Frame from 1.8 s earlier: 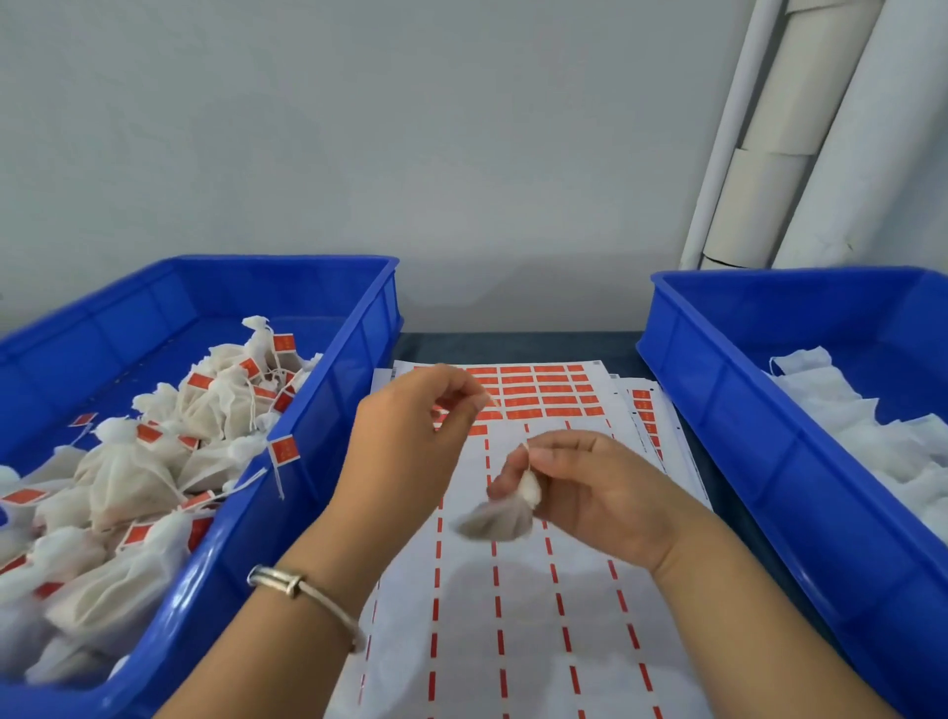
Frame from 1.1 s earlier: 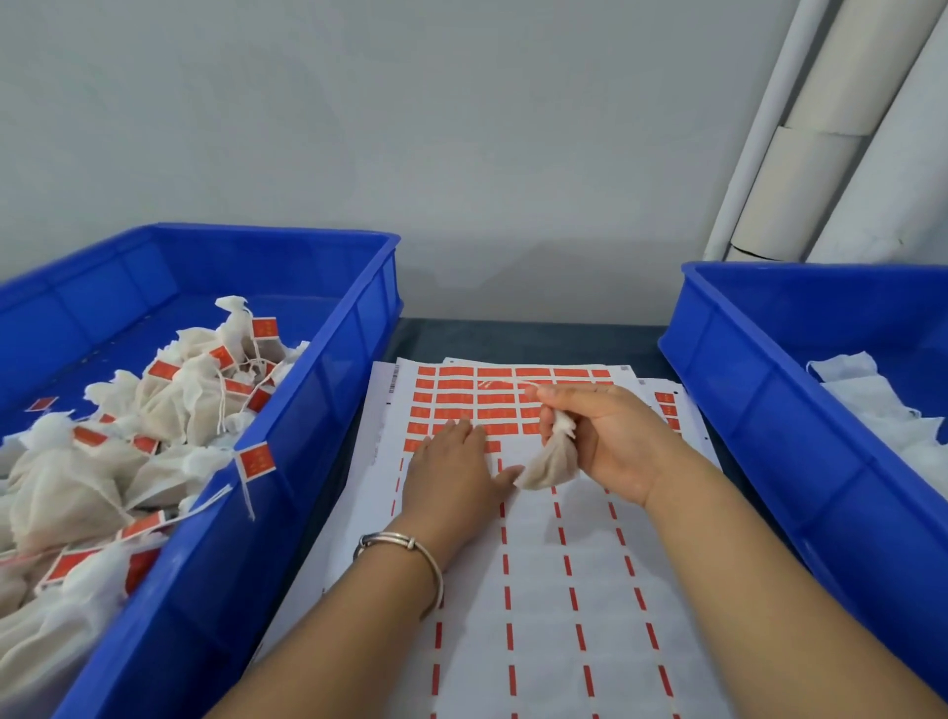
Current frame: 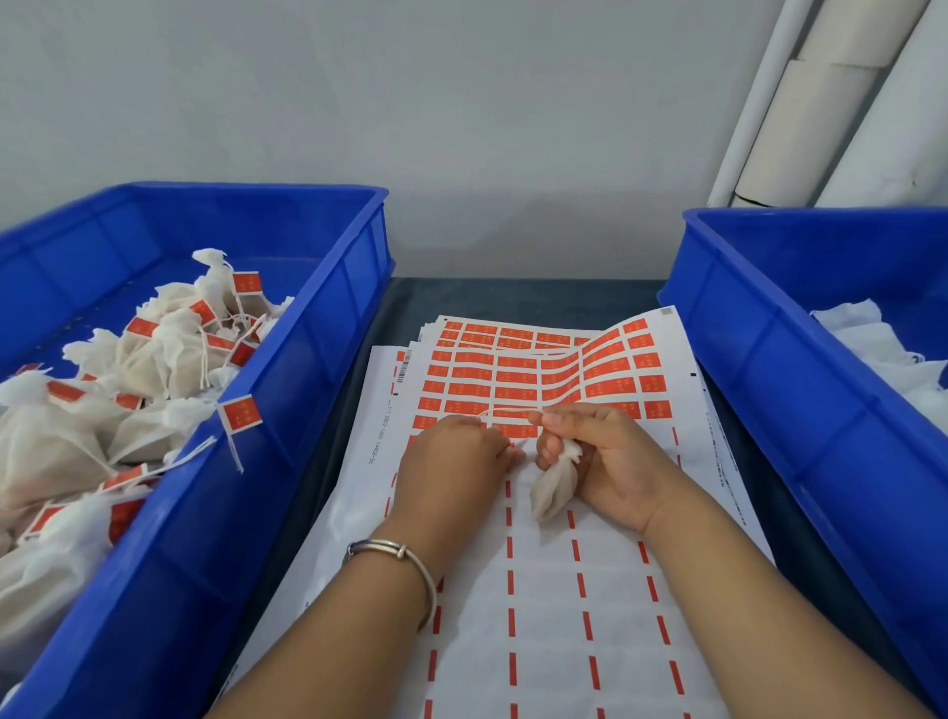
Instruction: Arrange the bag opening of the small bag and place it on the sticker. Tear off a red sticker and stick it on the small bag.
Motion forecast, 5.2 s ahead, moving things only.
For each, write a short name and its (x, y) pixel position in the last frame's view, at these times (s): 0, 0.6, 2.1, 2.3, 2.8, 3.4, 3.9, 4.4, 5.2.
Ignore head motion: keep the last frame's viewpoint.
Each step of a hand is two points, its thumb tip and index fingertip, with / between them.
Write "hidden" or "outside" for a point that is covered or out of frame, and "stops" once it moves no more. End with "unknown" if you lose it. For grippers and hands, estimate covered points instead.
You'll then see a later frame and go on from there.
small white drawstring bag: (555, 485) (551, 479) (510, 478) (512, 478) (517, 475) (503, 485) (501, 490) (503, 472) (499, 471)
red sticker label: hidden hidden (518, 386) (525, 391) (543, 396) (547, 406) (542, 407) (526, 394) (533, 397)
left hand: (519, 436)/(508, 441) (488, 415)/(484, 418) (499, 378)/(521, 386) (505, 381)/(526, 391) (519, 382)/(543, 394) (547, 409)/(547, 402) (555, 407)/(535, 391) (527, 388)/(531, 386) (521, 413)/(519, 416)
right hand: (540, 413)/(519, 400) (537, 406)/(521, 406) (534, 359)/(534, 363) (537, 358)/(539, 368) (547, 353)/(548, 370) (541, 356)/(543, 378) (537, 357)/(536, 370) (523, 380)/(534, 348) (536, 384)/(554, 353)

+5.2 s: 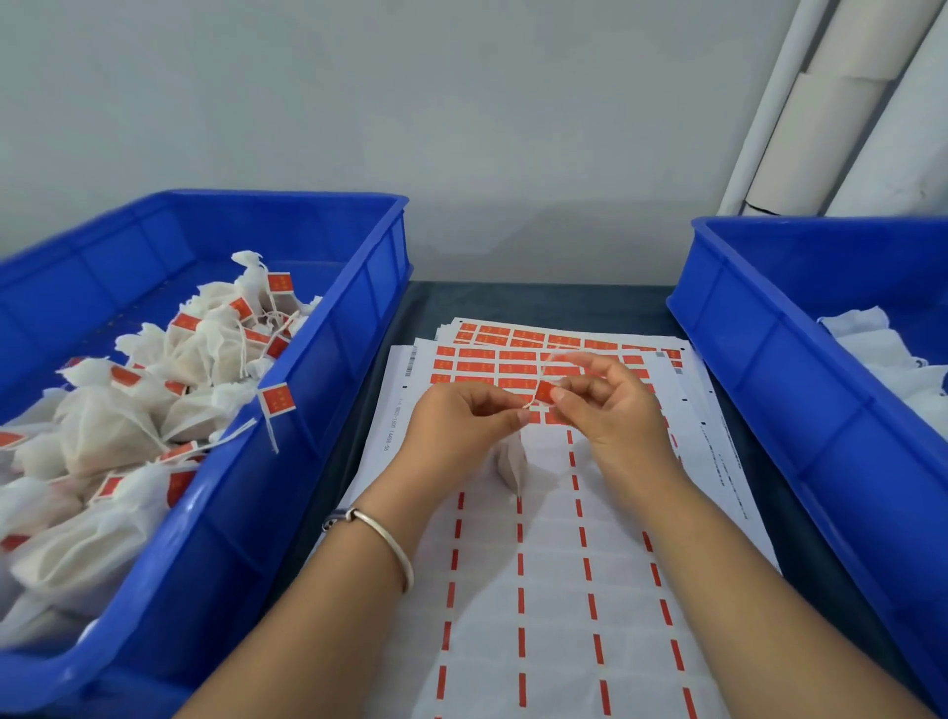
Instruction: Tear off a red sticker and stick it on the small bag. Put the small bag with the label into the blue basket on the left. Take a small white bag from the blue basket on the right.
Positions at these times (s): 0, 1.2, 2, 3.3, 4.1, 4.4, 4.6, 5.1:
small white drawstring bag: hidden hidden hidden (766, 323) (528, 462) (546, 516) (549, 521) (558, 527)
left hand: (533, 407)/(532, 410) (164, 373)/(193, 359) (587, 491)/(585, 444) (583, 475)/(575, 440) (548, 431)/(539, 427) (594, 450)/(584, 457) (571, 445)/(571, 468) (573, 463)/(597, 471)
right hand: (548, 381)/(565, 352) (516, 433)/(514, 429) outside/(898, 330) (789, 253)/(766, 266) (558, 446)/(558, 465) (585, 444)/(569, 460) (605, 433)/(594, 442) (633, 405)/(595, 392)

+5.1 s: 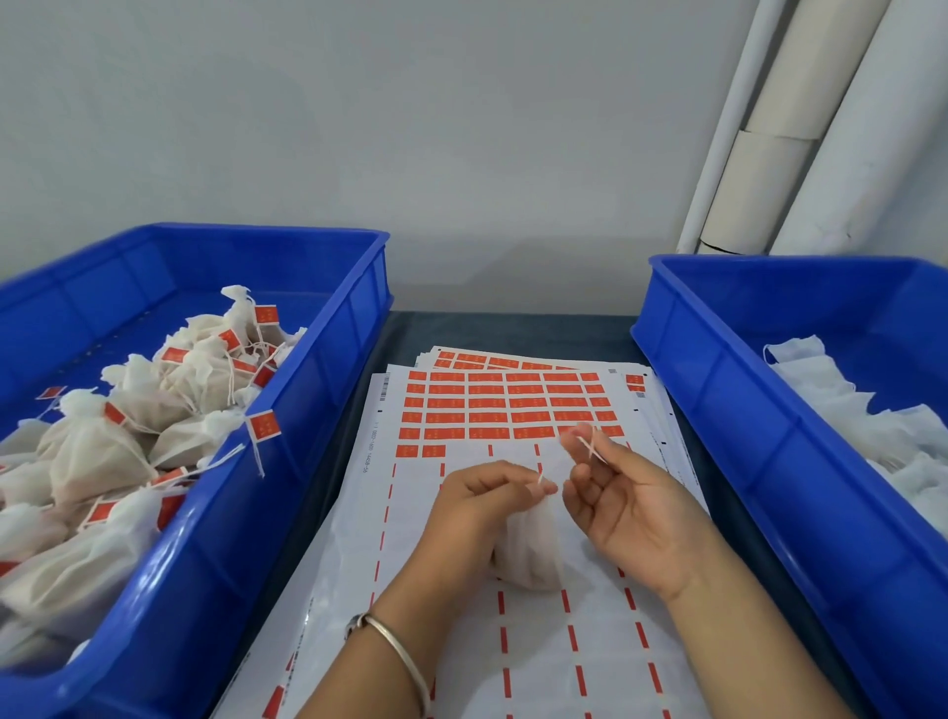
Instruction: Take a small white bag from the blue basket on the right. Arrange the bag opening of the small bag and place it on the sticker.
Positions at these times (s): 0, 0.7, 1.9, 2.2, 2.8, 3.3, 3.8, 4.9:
small white drawstring bag: (529, 544) (551, 527) (559, 518) (541, 511) (543, 506) (552, 496) (547, 491) (569, 515)
left hand: (542, 483)/(563, 489) (499, 433)/(514, 427) (557, 481)/(573, 481) (529, 460)/(541, 464) (518, 451)/(527, 475) (512, 459)/(526, 479) (511, 487)/(520, 460) (547, 467)/(547, 472)
right hand: (594, 428)/(561, 416) (501, 505)/(509, 516) (512, 522)/(493, 493) (502, 520)/(498, 504) (511, 506)/(526, 473) (529, 490)/(527, 477) (531, 485)/(531, 499) (537, 479)/(523, 483)

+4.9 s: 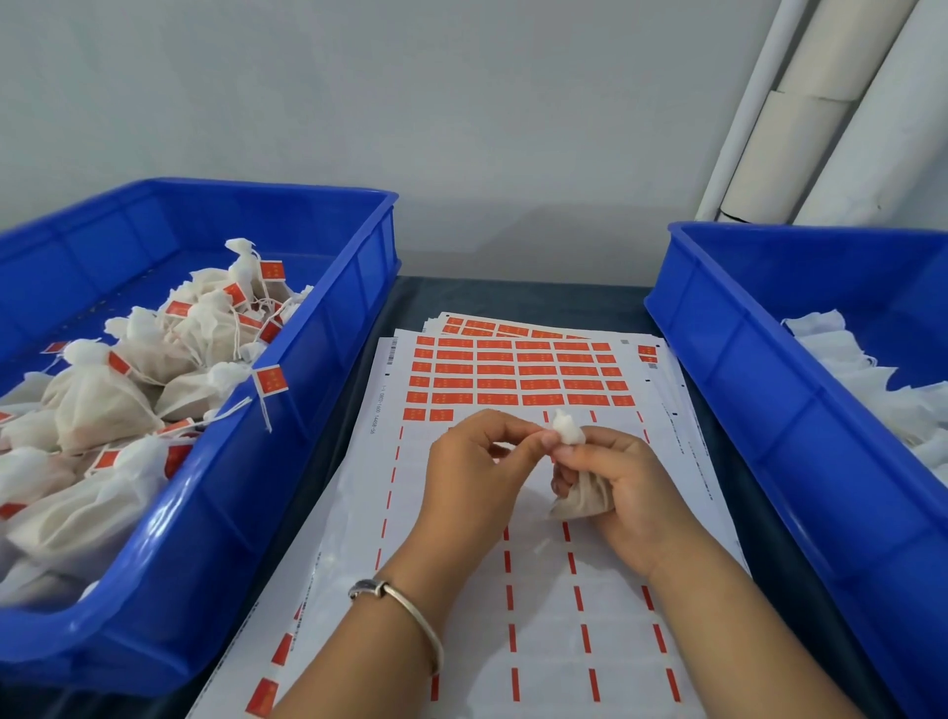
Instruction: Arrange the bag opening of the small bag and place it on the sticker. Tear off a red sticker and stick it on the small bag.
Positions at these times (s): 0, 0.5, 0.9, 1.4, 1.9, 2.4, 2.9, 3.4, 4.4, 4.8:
small white drawstring bag: (579, 477) (570, 485) (575, 501) (569, 507) (517, 440) (494, 450) (491, 453) (491, 454) (462, 452) (447, 458)
red sticker label: hidden hidden hidden hidden (441, 416) (441, 416) (441, 416) hidden hidden (436, 376)
left hand: (558, 429)/(559, 434) (529, 415)/(520, 428) (468, 387)/(468, 404) (478, 370)/(479, 392) (437, 301)/(440, 321) (467, 422)/(439, 384) (461, 417)/(445, 390) (456, 414)/(449, 403) (401, 370)/(412, 381) (414, 365)/(431, 372)
right hand: (547, 442)/(534, 445) (531, 458)/(525, 427) (534, 486)/(523, 446) (530, 439)/(499, 456) (484, 365)/(467, 361) (484, 379)/(472, 382) (481, 385)/(468, 386) (481, 390)/(467, 392) (470, 378)/(460, 379) (453, 393)/(443, 400)

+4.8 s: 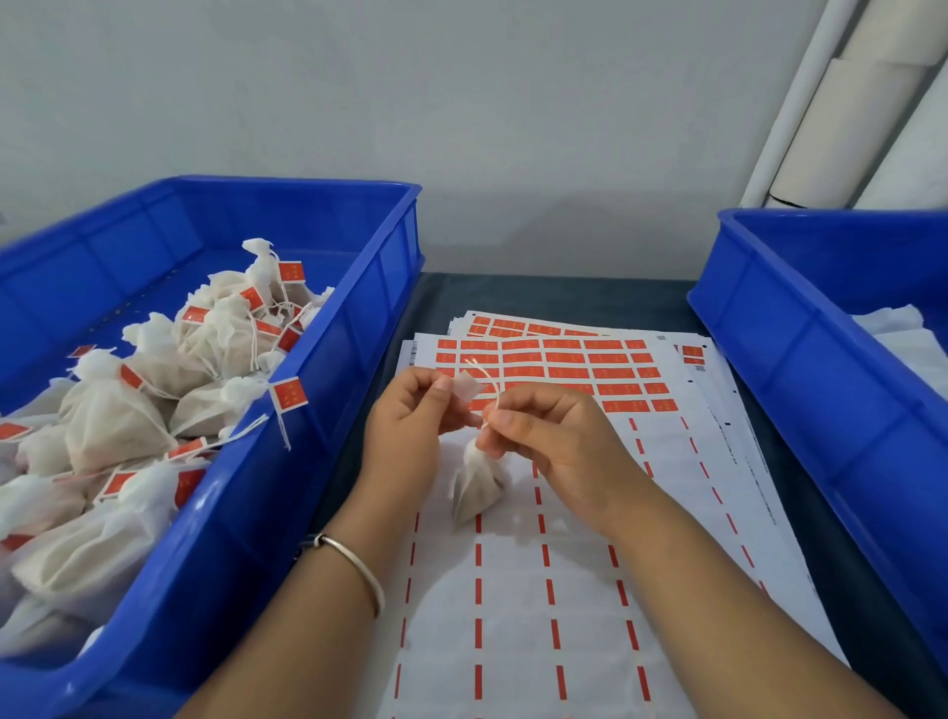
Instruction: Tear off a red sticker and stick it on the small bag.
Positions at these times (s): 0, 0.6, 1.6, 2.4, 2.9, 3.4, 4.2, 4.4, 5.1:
small white drawstring bag: (478, 480) (497, 477) (513, 487) (482, 490) (481, 484) (486, 482) (471, 486) (349, 420) hidden
red sticker label: (465, 387) (499, 402) (519, 412) (513, 421) (517, 425) (506, 421) (491, 407) (313, 291) hidden
left hand: (441, 373)/(459, 381) (476, 394)/(509, 403) (492, 406)/(515, 409) (522, 433)/(518, 423) (505, 401)/(520, 417) (506, 395)/(509, 404) (482, 375)/(489, 382) (339, 275)/(335, 291) (115, 306)/(116, 322)
right hand: (485, 407)/(474, 416) (508, 382)/(512, 394) (519, 375)/(522, 378) (513, 381)/(504, 392) (516, 381)/(506, 389) (501, 391)/(501, 386) (489, 407)/(505, 349) (468, 431)/(481, 368) (524, 438)/(511, 424)

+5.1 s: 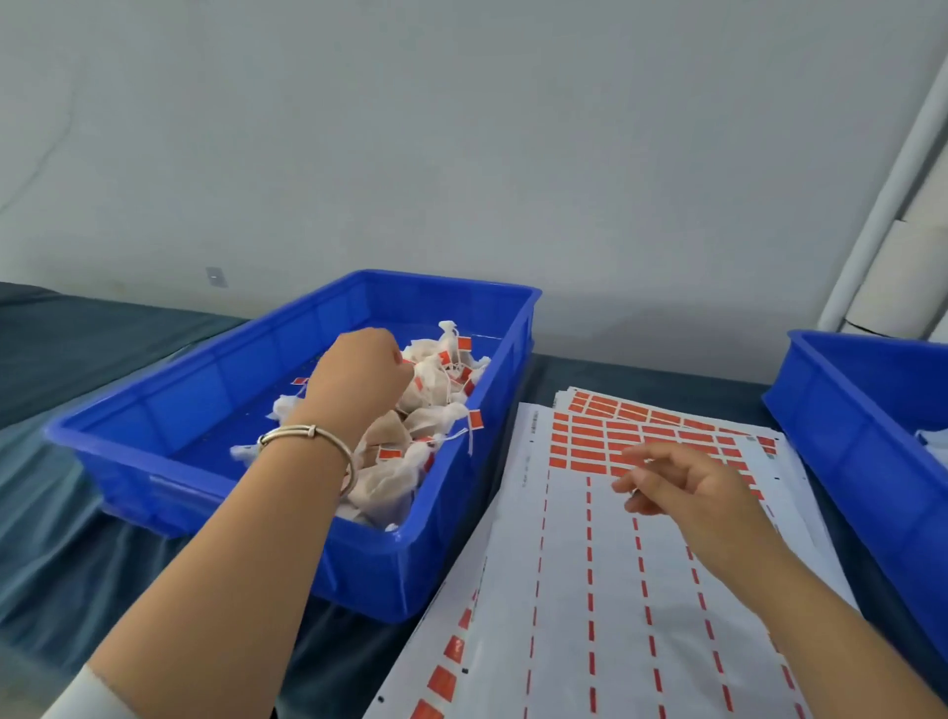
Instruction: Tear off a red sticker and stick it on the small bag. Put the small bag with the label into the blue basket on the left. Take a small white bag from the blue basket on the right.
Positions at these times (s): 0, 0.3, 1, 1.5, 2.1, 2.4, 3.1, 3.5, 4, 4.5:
small white drawstring bag: hidden hidden hidden (885, 363) (629, 485) (635, 492) (656, 535) (658, 539) (664, 523) (689, 517)
left hand: (401, 354)/(394, 363) (639, 461)/(632, 439) (700, 558)/(660, 488) (685, 540)/(665, 499) (665, 479)/(662, 446) (673, 480)/(669, 468) (678, 497)/(685, 507) (679, 489)/(693, 487) (670, 476)/(679, 479) (606, 445)/(618, 451)
right hand: (635, 461)/(629, 448) (897, 330)/(883, 320) outside (915, 326)/(899, 330) (628, 455)/(621, 456) (664, 474)/(662, 457) (739, 462)/(723, 450) (743, 454)/(722, 437) (632, 502)/(630, 499) (676, 488)/(657, 503)

